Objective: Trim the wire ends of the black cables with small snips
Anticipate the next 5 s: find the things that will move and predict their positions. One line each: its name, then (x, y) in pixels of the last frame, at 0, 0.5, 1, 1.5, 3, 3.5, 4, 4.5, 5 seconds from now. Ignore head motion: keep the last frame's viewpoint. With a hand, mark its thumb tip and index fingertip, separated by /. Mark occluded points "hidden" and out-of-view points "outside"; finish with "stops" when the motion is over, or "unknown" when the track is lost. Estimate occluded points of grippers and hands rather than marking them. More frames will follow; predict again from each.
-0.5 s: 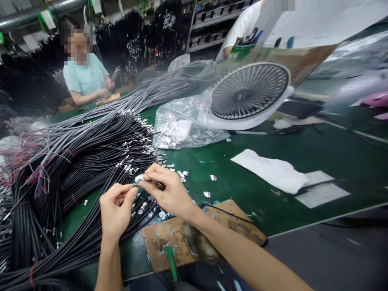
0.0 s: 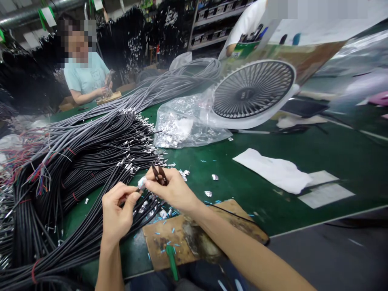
small dark snips: (159, 175) (161, 184) (156, 185) (158, 186) (152, 184) (149, 174) (154, 186) stops
black cable with colored wire ends: (125, 196) (124, 196) (126, 193) (126, 195) (122, 192) (117, 193) (119, 195) stops
left hand: (136, 191)/(141, 194) (133, 188)/(135, 187) (135, 186)/(139, 185) (136, 187)/(138, 191) (135, 184)/(138, 184) (128, 185)/(127, 182) (130, 187)/(131, 182) (130, 188)/(131, 183) (127, 187)/(131, 188)
right hand: (143, 181)/(147, 190) (143, 180)/(153, 195) (141, 178)/(149, 192) (141, 180)/(148, 194) (143, 181)/(147, 192) (140, 176)/(136, 170) (139, 182)/(136, 191) (138, 182)/(133, 190) (140, 181)/(137, 187)

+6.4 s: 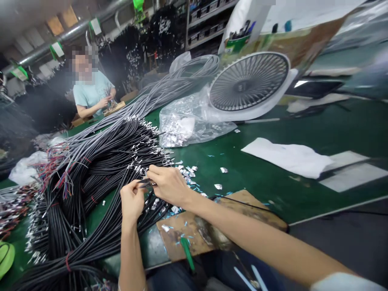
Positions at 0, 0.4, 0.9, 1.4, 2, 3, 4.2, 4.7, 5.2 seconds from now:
small dark snips: (147, 183) (159, 179) (166, 172) (184, 150) (167, 176) (167, 176) (170, 142) stops
left hand: (147, 179)/(149, 189) (148, 181)/(149, 187) (147, 180)/(150, 188) (146, 179)/(150, 186) (141, 181)/(140, 183) (142, 181)/(145, 187) (145, 181)/(150, 185) stops
right hand: (146, 178)/(156, 184) (149, 171)/(157, 179) (149, 171)/(157, 185) (164, 155)/(164, 166) (151, 174)/(148, 178) (151, 172)/(149, 181) (131, 136)/(133, 136) (109, 117)/(110, 118) (112, 112)/(113, 114)

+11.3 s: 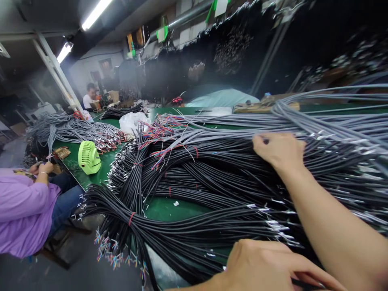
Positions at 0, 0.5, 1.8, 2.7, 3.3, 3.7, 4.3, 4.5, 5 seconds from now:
black cable with colored wire ends: hidden (309, 284) hidden hidden hidden hidden hidden (301, 278) (303, 276)
left hand: outside/(346, 288) outside outside/(346, 288) outside/(342, 288) outside/(341, 285) outside outside outside (340, 287)/outside
right hand: (257, 136)/(258, 132) (263, 131)/(273, 118) (265, 138)/(266, 135) stops

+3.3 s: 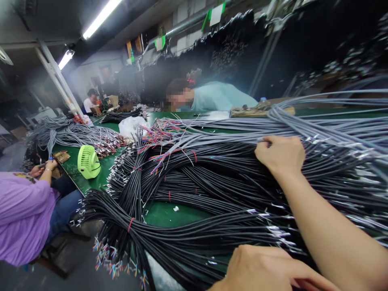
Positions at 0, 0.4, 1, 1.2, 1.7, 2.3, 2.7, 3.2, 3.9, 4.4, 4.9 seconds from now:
small dark snips: hidden hidden hidden hidden hidden hidden hidden (285, 102) outside (212, 166) (173, 207)
black cable with colored wire ends: hidden hidden hidden (303, 287) (304, 284) (292, 275) (295, 278) (293, 277) (279, 249) (265, 249) hidden
left hand: outside outside outside outside outside (337, 287)/outside (334, 285)/outside (333, 287)/outside (321, 260)/(311, 269) (282, 255)/(275, 253) (284, 249)/(270, 248)

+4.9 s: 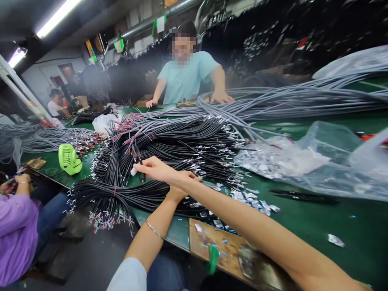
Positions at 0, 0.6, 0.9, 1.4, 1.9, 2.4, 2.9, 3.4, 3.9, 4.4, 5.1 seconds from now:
small dark snips: (139, 166) (133, 176) (125, 186) (124, 190) (200, 167) (245, 177) (254, 180) (259, 182) (243, 189) (278, 180) (259, 186)
black cable with colored wire ends: hidden hidden hidden hidden hidden (195, 172) (205, 180) (208, 183) (204, 188) (204, 184) (207, 184)
left hand: (200, 177)/(196, 180) (202, 184)/(199, 188) (203, 188)/(200, 188) (201, 189)/(198, 191) (203, 181)/(199, 175) (217, 170)/(209, 175) (224, 178)/(218, 188) (228, 182)/(218, 195) (220, 188)/(216, 198) (224, 183)/(217, 194) (221, 183)/(220, 185)
right hand: (130, 166)/(136, 178) (124, 181)/(134, 185) (119, 190)/(126, 193) (119, 190)/(127, 203) (194, 175)/(193, 179) (234, 169)/(232, 177) (231, 172)/(229, 180) (230, 178)/(231, 185) (219, 186)/(228, 192) (240, 173)/(244, 181) (232, 178)/(232, 183)

